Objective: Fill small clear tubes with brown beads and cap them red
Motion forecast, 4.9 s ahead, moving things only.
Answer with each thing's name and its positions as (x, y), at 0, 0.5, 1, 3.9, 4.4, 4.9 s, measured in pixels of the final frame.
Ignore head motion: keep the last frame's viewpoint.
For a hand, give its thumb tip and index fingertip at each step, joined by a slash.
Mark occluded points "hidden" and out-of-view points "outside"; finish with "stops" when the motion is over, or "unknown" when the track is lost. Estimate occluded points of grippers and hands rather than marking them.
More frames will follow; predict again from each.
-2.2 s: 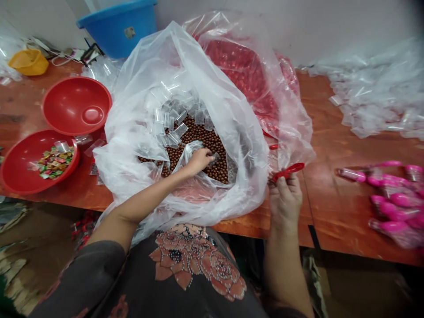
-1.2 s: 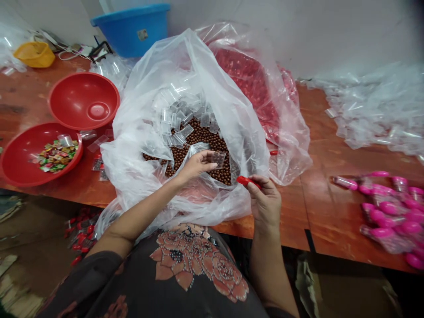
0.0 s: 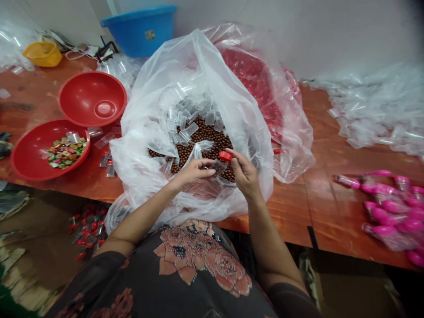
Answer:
red plastic caps: (226, 156) (223, 162) (222, 165) hidden hidden hidden
bunch of red-capped filled tubes: (107, 163) (107, 163) (107, 163) (102, 175) (92, 195) hidden
left hand: (217, 172)/(220, 164) (218, 172)/(221, 163) (219, 162)/(224, 166) (129, 166)/(119, 151) (101, 193)/(99, 191) (156, 147)/(163, 146)
right hand: (233, 160)/(226, 149) (228, 169)/(222, 158) (212, 181)/(222, 163) unknown

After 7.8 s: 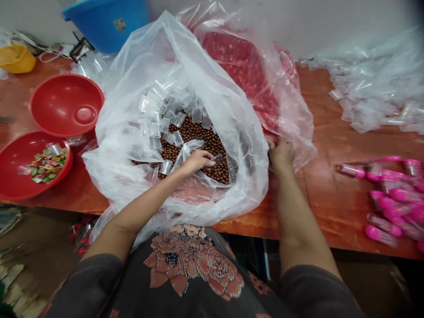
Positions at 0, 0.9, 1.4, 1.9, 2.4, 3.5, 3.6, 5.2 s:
small clear tubes: (217, 159) (209, 165) (214, 174) (205, 176) (206, 175) (202, 185) (203, 184) hidden
red plastic caps: hidden (273, 145) (257, 166) (222, 171) (215, 171) (212, 174) (210, 176) hidden
left hand: (217, 166)/(215, 161) (208, 172)/(210, 162) (211, 179)/(214, 174) (204, 181)/(209, 176) (204, 181)/(208, 174) (206, 184)/(211, 177) (207, 185)/(212, 178) unknown
right hand: (269, 142)/(275, 140) (271, 150)/(276, 144) (255, 167)/(255, 146) (210, 183)/(212, 156) (211, 177)/(211, 154) (209, 176)/(215, 160) (202, 183)/(209, 160) unknown

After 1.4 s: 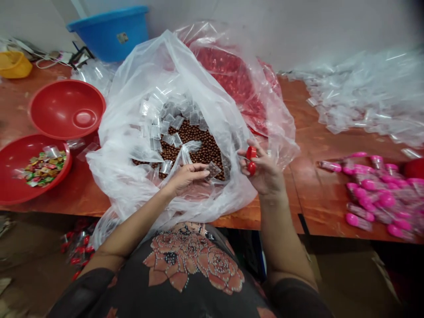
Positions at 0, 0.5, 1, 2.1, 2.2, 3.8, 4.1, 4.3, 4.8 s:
small clear tubes: (213, 170) (205, 172) (206, 171) (203, 180) (204, 179) hidden hidden hidden hidden
red plastic caps: (251, 160) (221, 166) (213, 166) (212, 170) (210, 172) hidden hidden hidden hidden
right hand: (249, 161)/(248, 143) (210, 178)/(210, 153) (210, 172)/(209, 151) (209, 172)/(213, 157) (202, 178)/(208, 157) unknown

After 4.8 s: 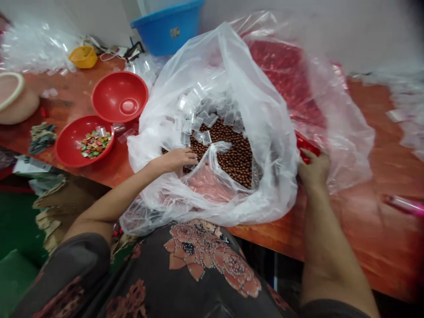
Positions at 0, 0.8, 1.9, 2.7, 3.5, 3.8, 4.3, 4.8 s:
small clear tubes: (193, 157) (231, 163) (239, 159) (243, 160) (234, 173) (232, 175) (214, 175) (217, 177)
red plastic caps: hidden hidden (304, 176) (303, 188) (241, 164) (240, 168) (215, 164) (220, 170)
left hand: (190, 162)/(200, 166) (230, 165)/(232, 163) (240, 163)/(242, 159) (244, 164)/(239, 159) (241, 180)/(239, 171) (239, 173)/(236, 169) (211, 153)/(224, 161) (209, 156)/(230, 161)

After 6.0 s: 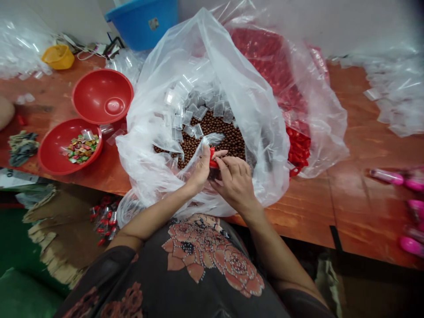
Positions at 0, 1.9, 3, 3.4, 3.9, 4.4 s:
small clear tubes: hidden (196, 117) (232, 157) (235, 155) (237, 155) (233, 163)
red plastic caps: hidden (317, 177) (268, 168) (274, 166) (269, 155) (243, 148)
left hand: (206, 145)/(227, 151) (191, 128)/(196, 130) (235, 158)/(233, 155) (235, 160)/(237, 157) (234, 160)/(235, 154) (229, 169)/(233, 161)
right hand: (213, 177)/(216, 156) (307, 171)/(315, 167) (275, 171)/(270, 163) (271, 173)/(270, 163) (265, 162)/(267, 153) (243, 159)/(248, 143)

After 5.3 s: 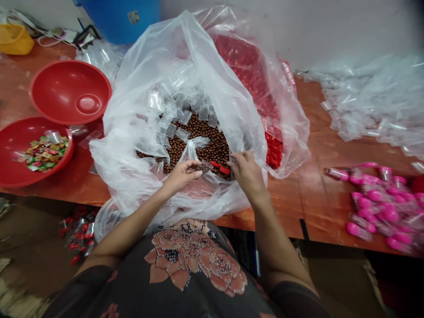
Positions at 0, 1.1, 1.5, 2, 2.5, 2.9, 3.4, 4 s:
small clear tubes: (205, 167) (204, 170) (210, 173) (211, 175) (211, 174) (212, 177) (208, 186) (198, 186)
red plastic caps: (221, 168) (209, 162) (212, 163) (214, 166) (214, 164) (215, 167) (209, 172) (201, 176)
left hand: (204, 173)/(203, 165) (207, 177)/(209, 170) (211, 178)/(212, 171) (213, 180)/(214, 171) (214, 180)/(216, 171) (217, 184)/(215, 175) (193, 161)/(220, 181) (201, 169)/(205, 178)
right hand: (230, 161)/(228, 156) (215, 169)/(211, 161) (207, 180)/(211, 159) (205, 187)/(218, 156) (219, 176)/(215, 160) (208, 186)/(214, 165) (204, 193)/(210, 169) (196, 192)/(203, 169)

